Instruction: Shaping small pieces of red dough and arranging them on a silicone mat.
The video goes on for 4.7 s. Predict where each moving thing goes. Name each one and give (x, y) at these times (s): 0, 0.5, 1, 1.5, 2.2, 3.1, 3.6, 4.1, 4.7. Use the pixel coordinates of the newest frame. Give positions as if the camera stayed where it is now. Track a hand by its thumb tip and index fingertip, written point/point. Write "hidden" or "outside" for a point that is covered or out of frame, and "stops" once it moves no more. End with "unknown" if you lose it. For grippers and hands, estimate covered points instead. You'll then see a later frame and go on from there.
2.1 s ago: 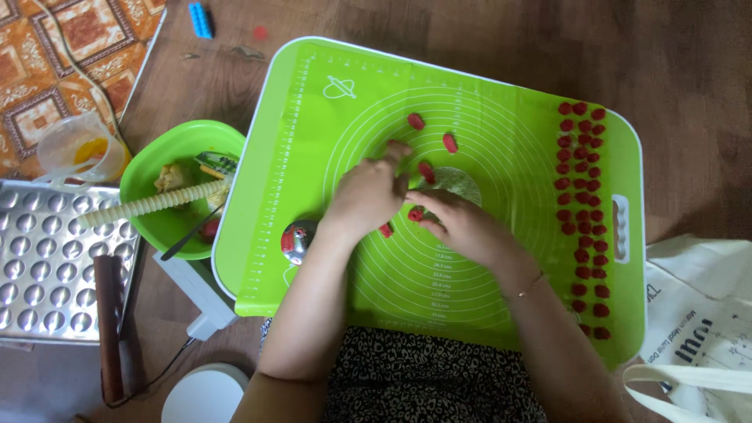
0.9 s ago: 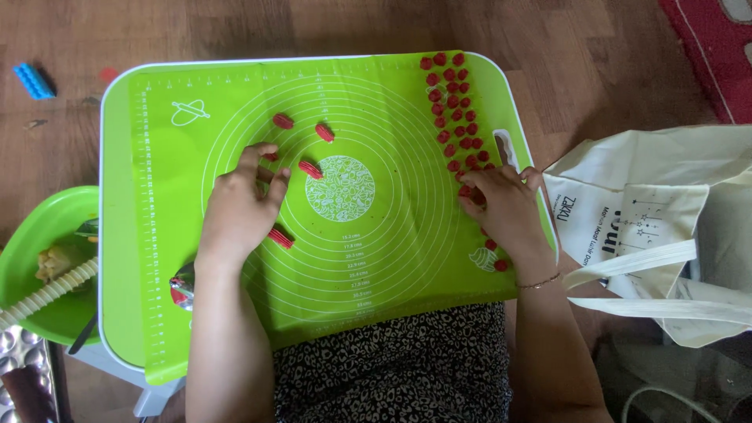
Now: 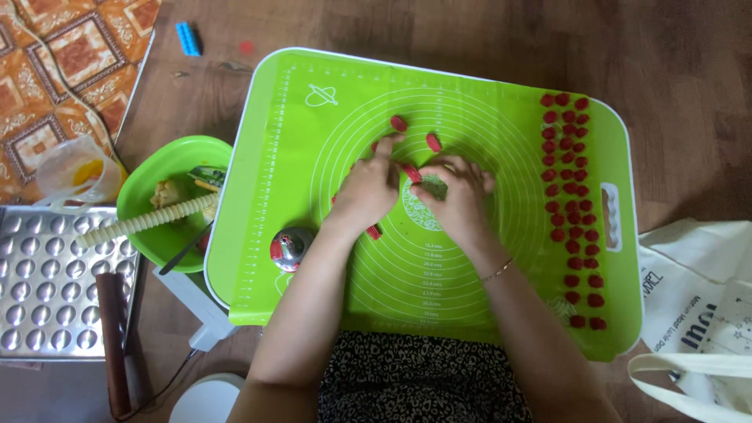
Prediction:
small red dough piece: (412, 173) (411, 178) (410, 176) (411, 163) (411, 175) (569, 250) (557, 257) stops
left hand: (397, 175)/(405, 142) (411, 158)/(405, 145) (409, 151)/(402, 140) (407, 153)/(401, 140) (395, 137)/(394, 122) (391, 140)/(391, 123) (389, 137)/(390, 123) (390, 222)/(385, 217) (333, 276)/(337, 237)
right hand: (413, 190)/(422, 172) (417, 182)/(421, 164) (416, 182)/(418, 172) (412, 178)/(416, 159) (417, 183)/(403, 174) (567, 258)/(559, 232) (588, 259)/(611, 236) (599, 344)/(590, 329) (408, 263)/(417, 238)

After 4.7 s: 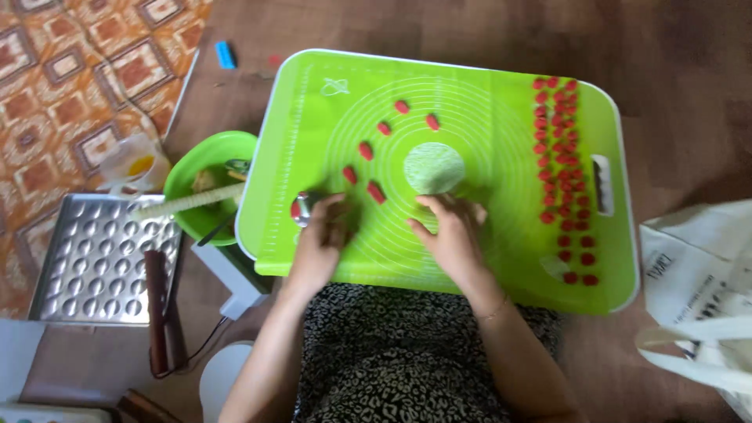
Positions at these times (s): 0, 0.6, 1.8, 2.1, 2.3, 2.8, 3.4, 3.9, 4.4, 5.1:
left hand: (342, 228)/(346, 195) (358, 207)/(362, 173) (367, 211)/(370, 171) (362, 212)/(357, 178) (363, 214)/(358, 177) (349, 220)/(338, 186) (355, 235)/(339, 195) (365, 221)/(350, 177) (356, 222)/(341, 181) (350, 222)/(337, 187)
right hand: (409, 225)/(417, 202) (381, 208)/(386, 195) (382, 198)/(380, 191) (383, 200)/(374, 183) (385, 200)/(373, 184) (380, 200)/(370, 187) (386, 202)/(386, 192) (388, 199)/(384, 191) (387, 206)/(375, 184) (390, 205)/(389, 192)

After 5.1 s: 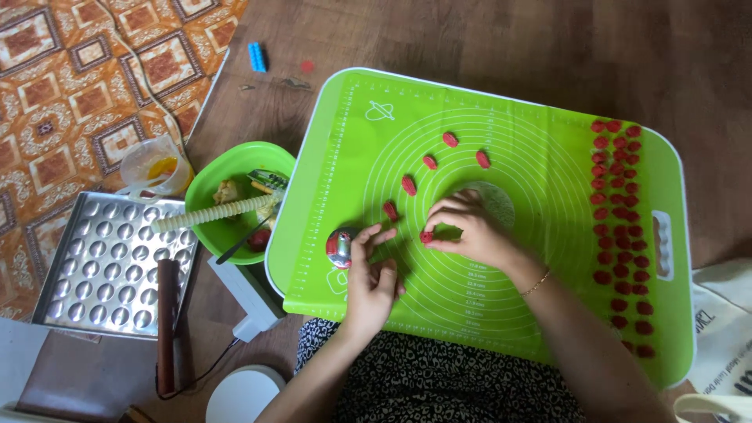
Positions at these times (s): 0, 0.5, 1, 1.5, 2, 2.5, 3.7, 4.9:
small red dough piece: (427, 236) (613, 307) (599, 308) (597, 309) (621, 296) (604, 297) stops
left hand: (390, 266)/(379, 228) (383, 269)/(377, 234) (398, 266)/(391, 239) (401, 266)/(392, 241) (398, 266)/(389, 241) (398, 267)/(389, 242) (475, 267)/(483, 229) (376, 213)/(378, 184)
right hand: (430, 245)/(430, 232) (604, 314)/(621, 295) (614, 313)/(597, 297) (586, 324)/(590, 296) (613, 305)/(614, 286) (595, 307)/(601, 288) (633, 345)/(656, 331) (521, 356)/(515, 343)

